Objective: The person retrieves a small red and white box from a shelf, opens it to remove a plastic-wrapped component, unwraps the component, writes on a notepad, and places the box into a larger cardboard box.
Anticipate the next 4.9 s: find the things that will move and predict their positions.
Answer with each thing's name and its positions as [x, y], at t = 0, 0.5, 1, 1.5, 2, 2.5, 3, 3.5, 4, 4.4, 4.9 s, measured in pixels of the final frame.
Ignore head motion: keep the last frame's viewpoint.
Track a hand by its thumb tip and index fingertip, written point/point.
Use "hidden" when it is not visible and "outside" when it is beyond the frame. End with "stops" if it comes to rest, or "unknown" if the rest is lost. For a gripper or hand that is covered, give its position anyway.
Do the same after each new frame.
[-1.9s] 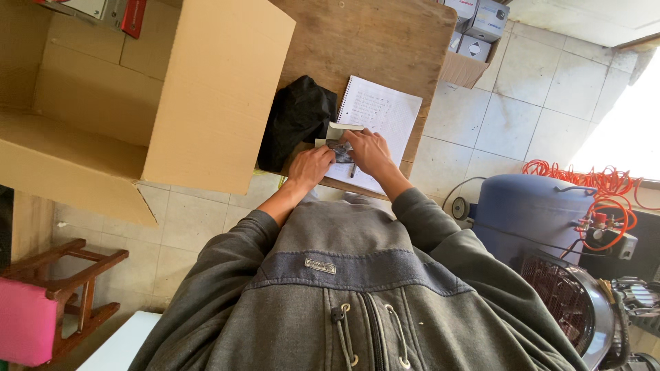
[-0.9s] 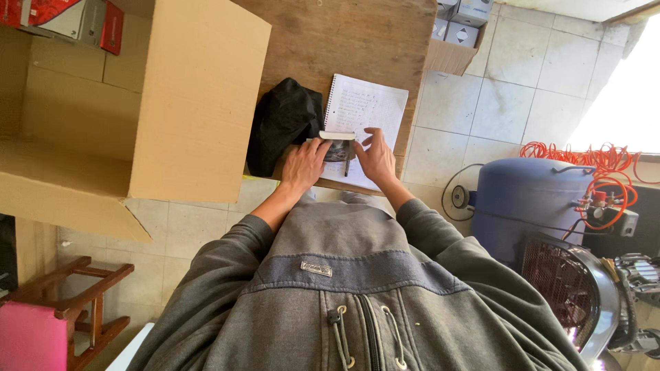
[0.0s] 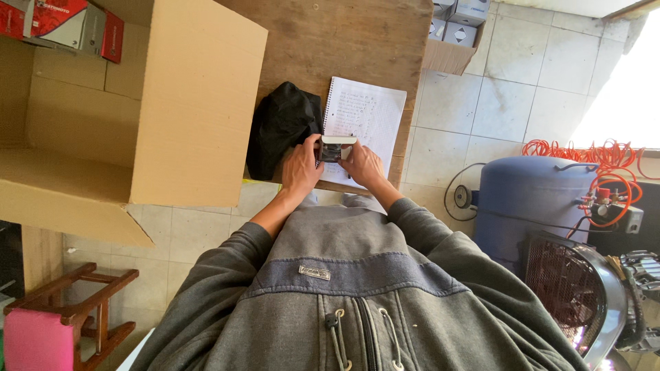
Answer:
black pen: [350, 173] [350, 173] [350, 173] [350, 173] [350, 173] [350, 173] [350, 173] [350, 173] [353, 151] [376, 137] [401, 138]
left hand: [321, 164]/[318, 135] [327, 166]/[328, 154] [323, 163]/[323, 158] [321, 157]/[318, 145] [326, 162]/[320, 151] [326, 157]/[320, 155] [329, 158]/[317, 157] [330, 158]/[315, 158] [330, 151]/[331, 147] [335, 152]/[336, 154] [335, 154]/[340, 144]
right hand: [340, 162]/[345, 149] [350, 133]/[348, 145] [341, 159]/[342, 146] [341, 161]/[345, 150] [347, 160]/[350, 152] [345, 162]/[349, 158] [349, 161]/[351, 162] [350, 166]/[348, 163] [349, 169]/[361, 162] [375, 155]/[378, 145] [401, 135]/[407, 130]

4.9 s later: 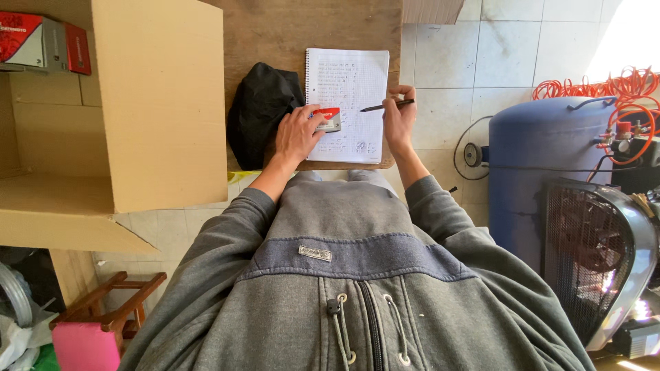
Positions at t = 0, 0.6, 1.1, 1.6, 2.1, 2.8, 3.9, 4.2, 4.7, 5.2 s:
small red and white box: [326, 120] [328, 115] [328, 115] [327, 115] [316, 108] [321, 110] [306, 124] [306, 123] [306, 125] [319, 126]
black pen: [387, 105] [382, 142] [384, 144] [383, 145] [385, 141] [389, 141] [382, 151] stops
left hand: [323, 133]/[326, 122] [323, 125]/[322, 125] [322, 132]/[324, 126] [319, 130]/[322, 124] [311, 125]/[308, 114] [315, 127]/[313, 115] [307, 139]/[302, 123] [308, 138]/[303, 123] [307, 139]/[301, 119] [310, 138]/[317, 113]
right hand: [386, 102]/[392, 96] [371, 129]/[370, 133] [375, 132]/[373, 128] [372, 135]/[371, 132] [377, 131]/[378, 138] [391, 132]/[385, 133] [372, 143]/[370, 142] [368, 139]/[368, 135] stops

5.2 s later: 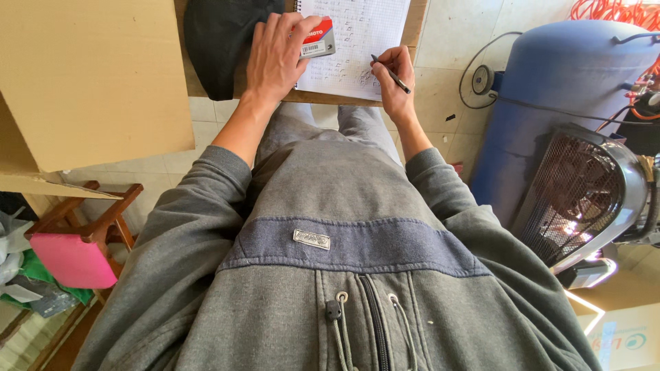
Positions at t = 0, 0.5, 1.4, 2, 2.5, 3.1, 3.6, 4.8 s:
small red and white box: [316, 38] [316, 38] [316, 38] [311, 22] [319, 22] stops
black pen: [391, 74] [390, 73] [391, 74] [384, 76] [354, 77] [379, 84] [390, 73] [385, 73]
left hand: [302, 54]/[314, 18] [304, 60]/[315, 16] [304, 57]/[316, 15] [303, 42]/[303, 10] [310, 30]/[298, 22] [312, 32]/[308, 9] [304, 44]/[307, 16] [305, 44]/[310, 17]
right hand: [377, 63]/[382, 62] [378, 63]/[381, 61] [377, 63]/[381, 64] [368, 60]/[379, 69] [348, 78]/[344, 68] [365, 72]/[370, 76] [380, 60]/[385, 63] [378, 63]/[382, 66]

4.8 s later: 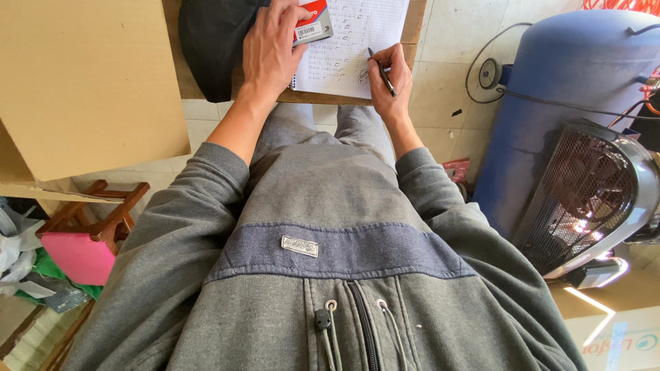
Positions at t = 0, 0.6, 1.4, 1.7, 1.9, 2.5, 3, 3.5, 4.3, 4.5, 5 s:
small red and white box: [311, 22] [314, 24] [299, 27] [293, 37] [296, 44] [323, 55] [271, 131] [86, 255] outside outside outside
black pen: [382, 72] [382, 72] [361, 51] [333, 39] stops
left hand: [299, 44]/[303, 16] [302, 46]/[305, 19] [301, 57]/[294, 21] [293, 64]/[286, 27] [295, 68]/[291, 33] [324, 82]/[310, 48] [279, 154]/[225, 115] [89, 279]/[36, 253] outside outside outside
right hand: [374, 62]/[379, 65] [373, 62]/[379, 64] [369, 57]/[367, 32] [358, 53]/[348, 19] [354, 62]/[356, 24] [325, 50]/[330, 0] [285, 132]/[266, 76] [124, 252]/[67, 208] outside outside outside

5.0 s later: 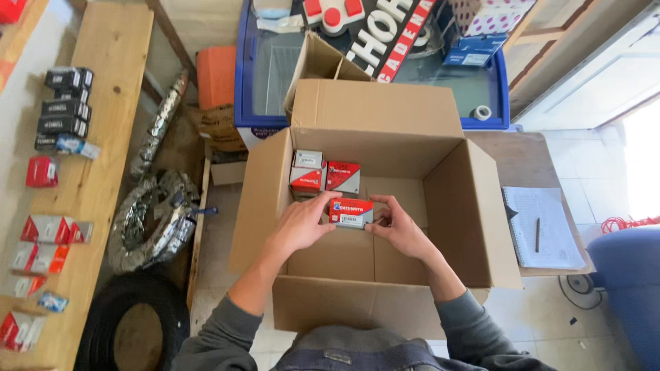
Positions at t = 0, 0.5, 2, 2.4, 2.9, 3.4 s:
small red and white box: [351, 212] [351, 183] [346, 169] [348, 166] stops
left hand: [331, 229]/[341, 193] [332, 197]/[343, 170] [340, 182]/[340, 181] [342, 184]/[342, 179] [343, 191]/[340, 174] [345, 203]/[343, 196]
right hand: [367, 230]/[371, 199] [361, 202]/[360, 179] [356, 172]/[360, 178] [355, 175]/[365, 175] [356, 172]/[362, 177] [379, 181]/[379, 180]

